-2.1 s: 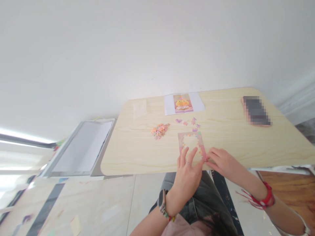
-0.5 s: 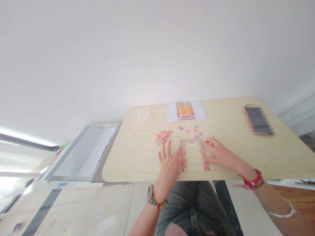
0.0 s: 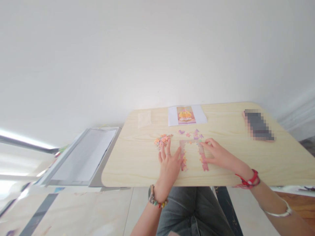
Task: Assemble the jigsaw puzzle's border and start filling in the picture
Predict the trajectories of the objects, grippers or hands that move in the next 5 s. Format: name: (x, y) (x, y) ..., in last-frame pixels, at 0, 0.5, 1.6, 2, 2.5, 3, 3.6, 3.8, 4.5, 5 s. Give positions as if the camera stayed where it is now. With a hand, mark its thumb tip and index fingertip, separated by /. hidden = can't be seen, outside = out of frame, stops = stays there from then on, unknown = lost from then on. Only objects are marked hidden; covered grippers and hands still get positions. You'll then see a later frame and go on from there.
small purple puzzle piece: (201, 136) (201, 135) (207, 169) (208, 137) hidden hidden hidden hidden (205, 135) (205, 135)
pink puzzle piece: (188, 134) (188, 134) (188, 134) (188, 134) (188, 134) (188, 134) (188, 135) (188, 135) (191, 162) (191, 164)
left hand: (180, 159)/(181, 148) (177, 160)/(178, 149) (182, 171)/(185, 162) (179, 167)/(182, 159) (174, 164)/(177, 157) unknown
right hand: (203, 159)/(198, 146) (204, 138)/(200, 137) (209, 170)/(206, 171) (208, 138)/(208, 139) (195, 132)/(192, 131) (199, 131)/(197, 131) (190, 134)/(189, 133) (188, 135)/(188, 136) (193, 160)/(194, 162) (194, 164)/(193, 166)

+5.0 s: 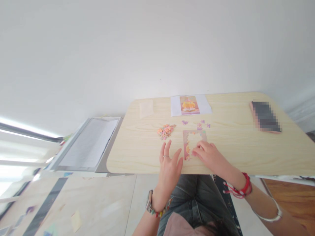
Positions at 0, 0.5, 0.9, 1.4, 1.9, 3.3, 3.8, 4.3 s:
pink puzzle piece: (194, 154) (194, 156) (209, 163) stops
left hand: (179, 158)/(181, 151) (181, 158)/(184, 151) (192, 165)/(197, 160) (203, 168)/(209, 163) (202, 168)/(210, 162) (175, 159)/(180, 156) (174, 159)/(179, 156) (172, 159)/(177, 155)
right hand: (196, 154)/(195, 156) (195, 155)/(196, 157) (209, 163)/(210, 164) (210, 163)/(210, 164) (211, 164)/(209, 164) (205, 122)/(205, 124) (209, 123)/(205, 122) (200, 124)/(200, 125)

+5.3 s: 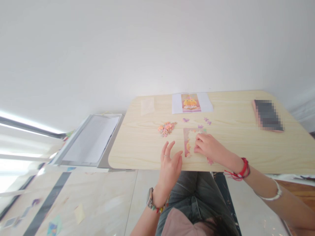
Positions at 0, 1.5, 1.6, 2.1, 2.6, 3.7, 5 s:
pink puzzle piece: (211, 162) hidden hidden hidden hidden (211, 159) (209, 154)
pink puzzle piece: (195, 150) (187, 159) (187, 159) (188, 158) (188, 158) (188, 159) (187, 154)
left hand: (178, 157)/(183, 154) (181, 160)/(187, 156) (182, 161)/(188, 157) (184, 161)/(189, 157) (184, 161)/(189, 160) (185, 148)/(185, 138) (184, 144)/(185, 135)
right hand: (194, 149)/(197, 150) (188, 159)/(188, 159) (188, 159)/(188, 158) (191, 160)/(188, 160) (192, 162)/(187, 160) (206, 142)/(202, 132) (205, 137)/(201, 127)

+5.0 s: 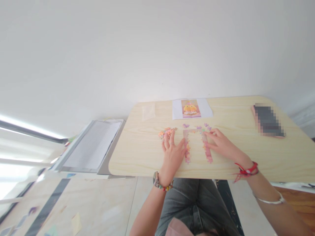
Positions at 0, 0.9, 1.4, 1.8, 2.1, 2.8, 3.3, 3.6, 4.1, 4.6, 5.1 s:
purple corner puzzle piece: (187, 126) (187, 126) (187, 126) (186, 124) (189, 126) (194, 163) (205, 169) (210, 166) stops
left hand: (184, 149)/(185, 140) (179, 161)/(182, 156) (176, 161)/(179, 157) (174, 162)/(177, 158) (177, 162)/(180, 158) (182, 165)/(187, 158) (191, 169)/(196, 164) (200, 171)/(206, 168) (202, 171)/(211, 164) (203, 171)/(210, 164) (190, 166)/(196, 158)
right hand: (205, 143)/(202, 133) (211, 130)/(209, 131) (194, 126)/(189, 125) (186, 127)/(186, 127) (190, 125)/(192, 129) (196, 160)/(196, 163) (207, 169)/(206, 168) (212, 167)/(210, 165) (213, 165)/(209, 164) (215, 167)/(208, 165) (211, 137)/(206, 139)

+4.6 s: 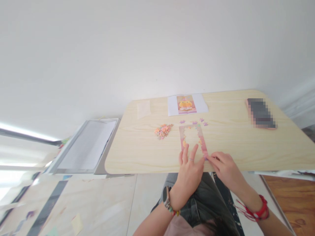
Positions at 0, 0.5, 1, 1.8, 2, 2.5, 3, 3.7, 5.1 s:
purple edge puzzle piece: (183, 121) (183, 121) (183, 121) (193, 158) (200, 143) (212, 130) stops
purple corner puzzle piece: (195, 123) (195, 123) (195, 123) (195, 123) (195, 123) (195, 123) (194, 120) (186, 152) (186, 160)
left hand: (199, 165)/(206, 158) (187, 161)/(192, 153) (179, 158)/(184, 151) (179, 161)/(184, 153) (179, 161)/(184, 154) (178, 160)/(182, 154) (177, 160)/(180, 155) (177, 162)/(181, 156) (179, 165)/(185, 159)
right hand: (211, 161)/(205, 159) (206, 131)/(202, 134) (184, 121)/(184, 123) (196, 156)/(196, 159) (204, 145)/(203, 146) (207, 124)/(204, 123) (194, 119)/(194, 121) (189, 149)/(189, 150) (200, 152)/(196, 152)

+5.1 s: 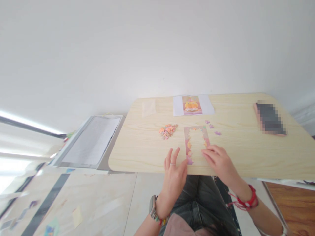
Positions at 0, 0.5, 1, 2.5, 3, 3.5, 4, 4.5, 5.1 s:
pink and purple puzzle piece: (208, 122) (207, 123) (206, 124) (194, 161) stops
purple edge puzzle piece: (218, 133) (218, 133) (218, 133) (218, 133) (217, 133) (217, 134) (200, 163) stops
left hand: (183, 166)/(189, 160) (181, 165)/(186, 161) (180, 164)/(185, 160) (188, 170)/(195, 162) (187, 168)/(193, 162) (185, 166)/(190, 162) (190, 170)/(196, 166) (191, 171)/(199, 165) (191, 169)/(198, 163)

